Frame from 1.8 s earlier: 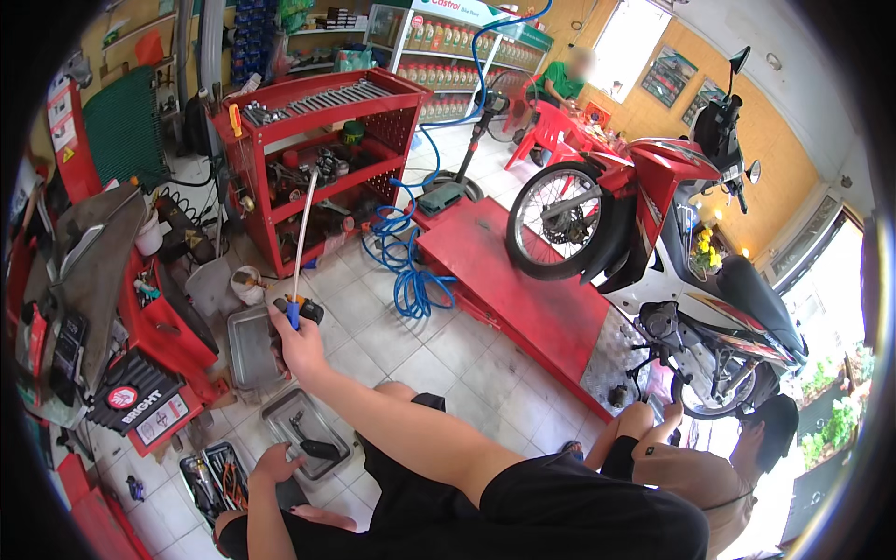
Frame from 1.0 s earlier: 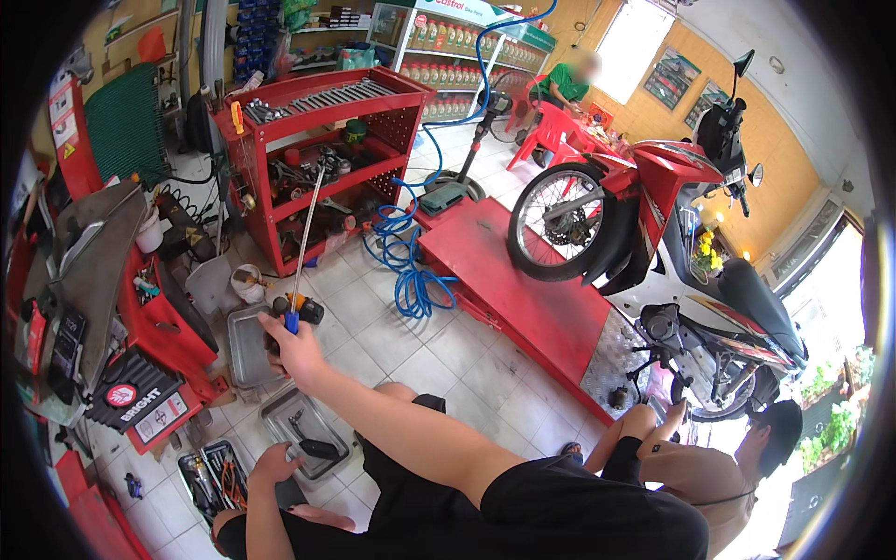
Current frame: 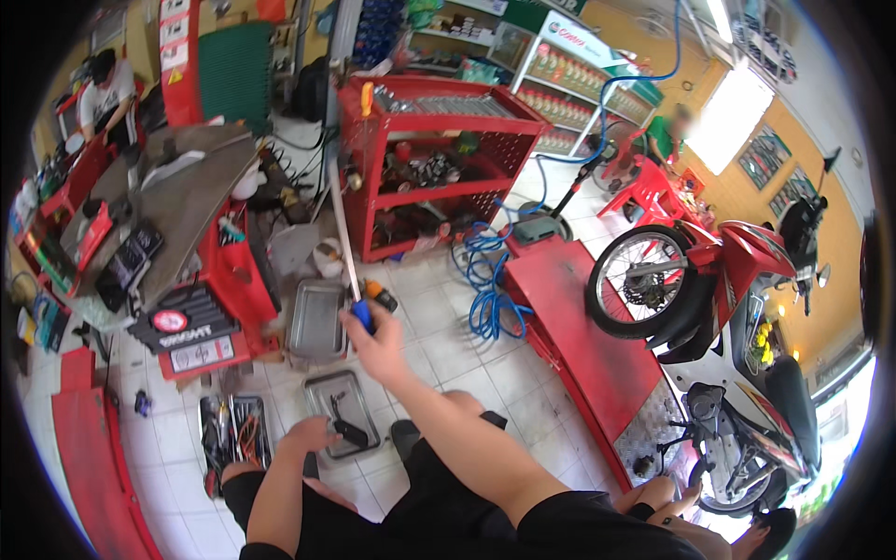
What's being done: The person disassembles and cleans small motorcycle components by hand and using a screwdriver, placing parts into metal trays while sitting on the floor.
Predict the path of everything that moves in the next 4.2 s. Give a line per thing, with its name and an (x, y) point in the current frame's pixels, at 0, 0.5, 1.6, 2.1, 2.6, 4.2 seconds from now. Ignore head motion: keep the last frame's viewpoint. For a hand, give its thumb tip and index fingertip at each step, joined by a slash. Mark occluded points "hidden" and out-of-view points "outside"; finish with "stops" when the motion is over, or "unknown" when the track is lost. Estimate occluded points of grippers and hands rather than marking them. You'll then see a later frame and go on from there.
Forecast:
long blue-handled screwdriver: (351, 273) (412, 278) (359, 286) (342, 287) (367, 275) (354, 280)
left hand: (340, 438)/(329, 422) (348, 433)/(334, 424) (354, 430)/(339, 430) (352, 435)/(337, 432) (356, 432)/(339, 428) (341, 421)/(332, 403)
right hand: (346, 313)/(356, 329) (364, 295)/(365, 312) (343, 301)/(350, 306) (337, 316)/(342, 315) (340, 311)/(346, 311) (335, 306)/(345, 330)

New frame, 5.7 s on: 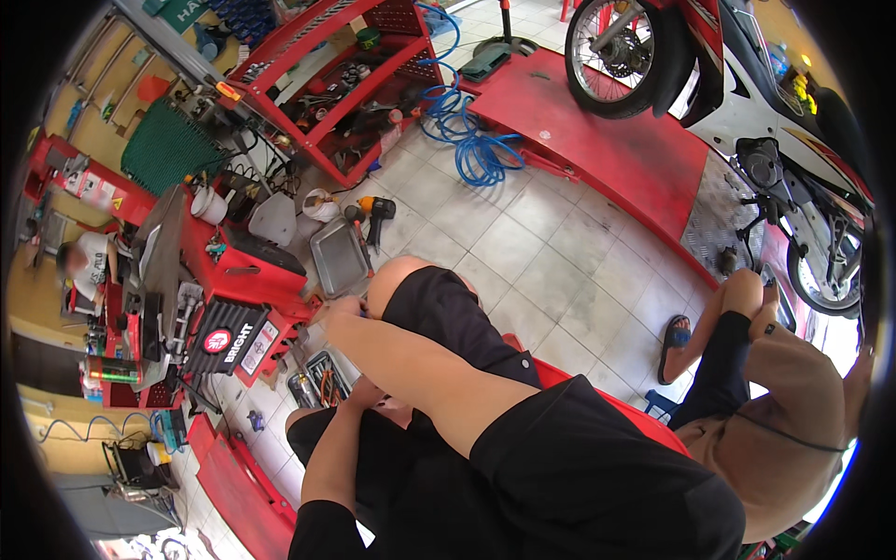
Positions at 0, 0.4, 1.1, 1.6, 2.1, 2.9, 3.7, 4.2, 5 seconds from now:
left hand: (387, 382)/(386, 370) (377, 372)/(368, 361) (370, 371)/(359, 353) (376, 367)/(362, 354) (363, 362)/(330, 346) (338, 335)/(306, 306) (331, 329)/(307, 301) (337, 319)/(309, 299) (320, 356)/(294, 336)
right hand: (341, 333)/(342, 322) (366, 326)/(367, 316) (375, 324)/(378, 317) (380, 322)/(383, 317) (372, 313)/(376, 305) (348, 333)/(350, 330) (345, 323)/(347, 322) (356, 318)/(357, 316) (361, 287)/(364, 283)

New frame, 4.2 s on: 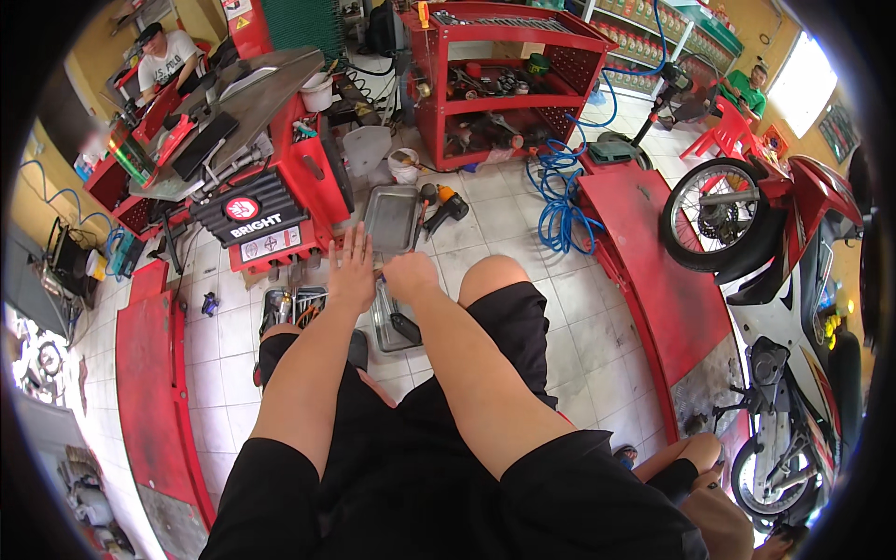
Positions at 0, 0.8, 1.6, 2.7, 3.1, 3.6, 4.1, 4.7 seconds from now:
long blue-handled screwdriver: hidden hidden (400, 226) (387, 223) (356, 224) (354, 207) (338, 225) (345, 230)
left hand: (379, 269)/(367, 235) (340, 291)/(329, 256) (342, 290)/(335, 270) (342, 295)/(337, 282) (333, 294)/(330, 282) (340, 297)/(341, 281) (332, 306)/(333, 291) (342, 298)/(343, 284)
right hand: (398, 280)/(399, 279) (421, 258)/(424, 256) (423, 251)/(435, 248) (377, 252)/(389, 261) (351, 257)/(358, 261) (347, 246)/(355, 246) (341, 258)/(345, 263) (334, 262)/(345, 270)

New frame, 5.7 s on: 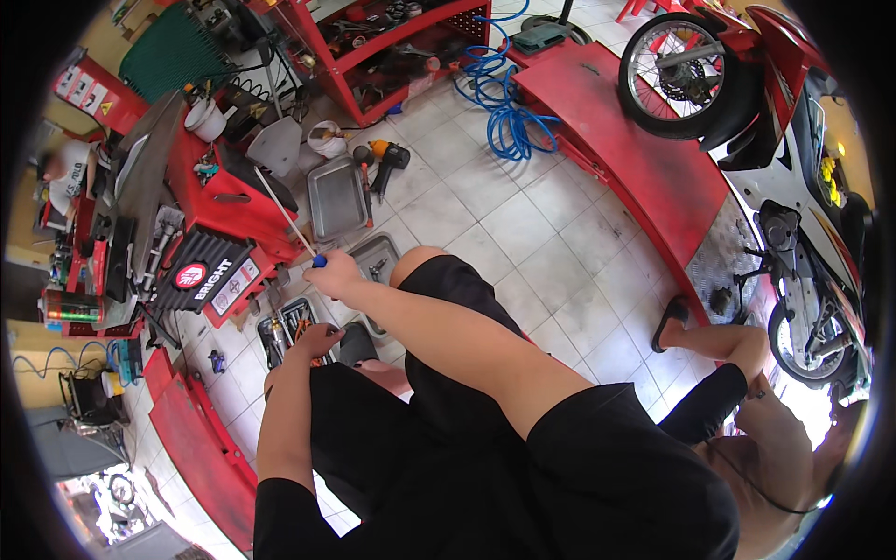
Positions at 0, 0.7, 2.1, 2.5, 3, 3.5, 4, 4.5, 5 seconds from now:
long blue-handled screwdriver: (304, 239) (305, 240) (275, 249) (310, 239) (296, 252) (296, 240) (330, 200) (314, 203) (257, 242)
left hand: (343, 333)/(335, 334) (347, 329)/(338, 328) (351, 323)/(343, 323) (352, 327)/(342, 329) (358, 323)/(349, 324) (354, 327)/(345, 326) (358, 323)/(349, 321) (353, 338)/(345, 336) (388, 300)/(366, 309)
right hand: (305, 274)/(319, 278) (307, 274)/(320, 278) (288, 290)/(303, 288) (313, 277)/(324, 280) (306, 289)/(320, 289) (304, 279)/(317, 279) (323, 240)/(332, 243) (298, 230)/(304, 233) (274, 274)/(279, 275)

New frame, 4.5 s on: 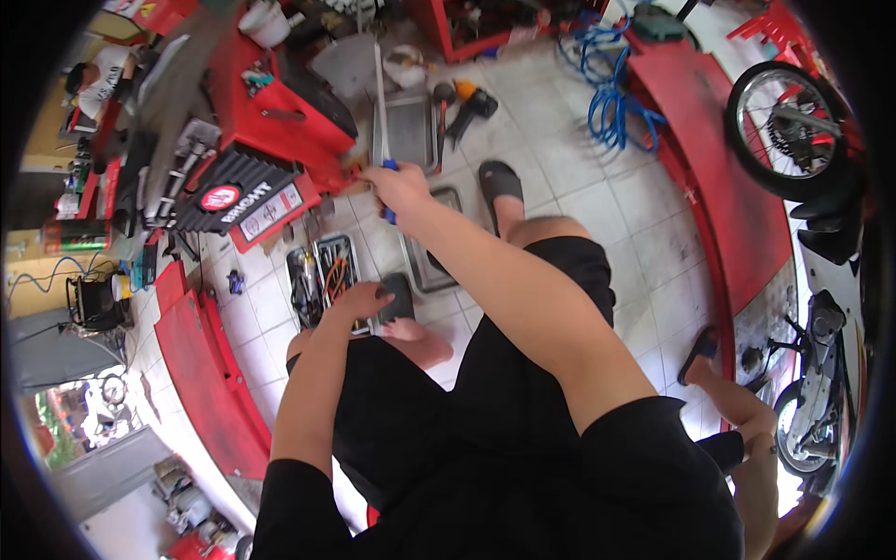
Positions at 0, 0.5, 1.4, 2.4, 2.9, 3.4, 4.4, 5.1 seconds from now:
long blue-handled screwdriver: (385, 143) (304, 180) (380, 101) (382, 135) (382, 146) (362, 132) (336, 150) (338, 150)
black motorcycle mirror with stem: (435, 260) (435, 260) (418, 271) (379, 222) (349, 212) (375, 220) (319, 225) (318, 224)
left hand: (392, 297)/(382, 291) (432, 255)/(406, 259) (421, 257)/(420, 256) (367, 236)/(374, 199) (304, 237)/(330, 166) (383, 212)/(371, 176) (273, 185)/(308, 196) (272, 182)/(284, 176)
right hand: (359, 173)/(366, 178) (320, 224)/(326, 224) (349, 132)/(371, 150) (384, 156)/(415, 168) (367, 163)/(382, 179) (347, 175)/(365, 172) (371, 171)/(364, 151) (377, 172)/(369, 147)

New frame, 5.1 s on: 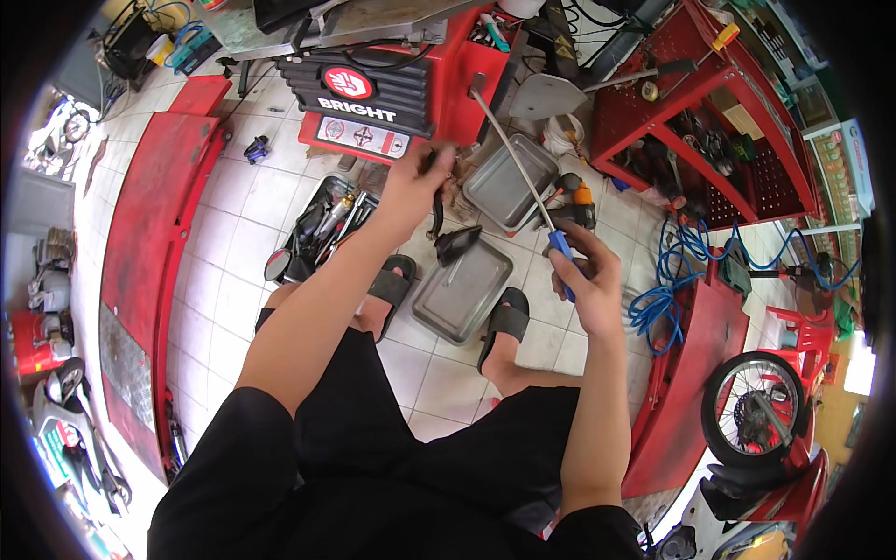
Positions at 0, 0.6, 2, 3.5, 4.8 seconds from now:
long blue-handled screwdriver: (536, 200) (499, 239) (482, 251) (507, 228) (505, 233)
black motorcycle mirror with stem: (445, 224) (403, 231) (418, 166) (391, 219) (395, 218)
left hand: (450, 150)/(453, 150) (405, 134)/(430, 157) (403, 146)/(405, 157) (398, 138)/(416, 160) (386, 134)/(412, 150)
right hand: (553, 257)/(557, 225) (538, 283)/(533, 256) (513, 291)/(509, 284) (567, 257)/(572, 227) (560, 260)/(561, 255)

